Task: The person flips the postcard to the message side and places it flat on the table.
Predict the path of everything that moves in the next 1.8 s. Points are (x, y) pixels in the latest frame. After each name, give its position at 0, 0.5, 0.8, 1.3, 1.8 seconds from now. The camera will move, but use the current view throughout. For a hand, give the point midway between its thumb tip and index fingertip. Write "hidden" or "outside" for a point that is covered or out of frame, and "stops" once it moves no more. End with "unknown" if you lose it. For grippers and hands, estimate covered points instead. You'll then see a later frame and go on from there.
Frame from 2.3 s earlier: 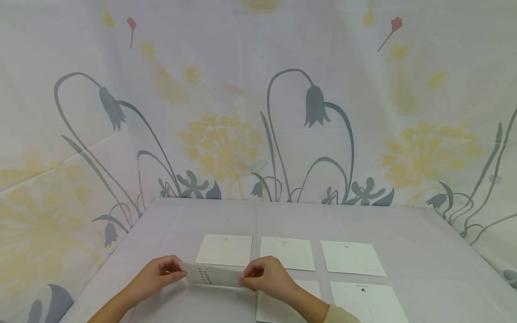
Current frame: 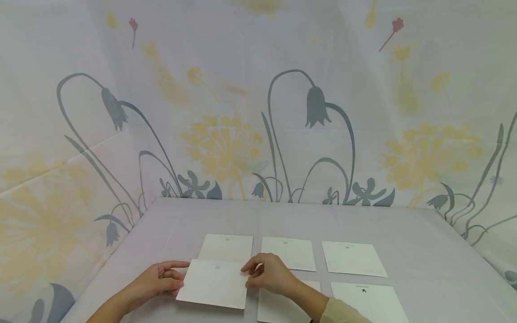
left hand: (190, 272) (191, 275) (192, 279) (193, 283) unknown

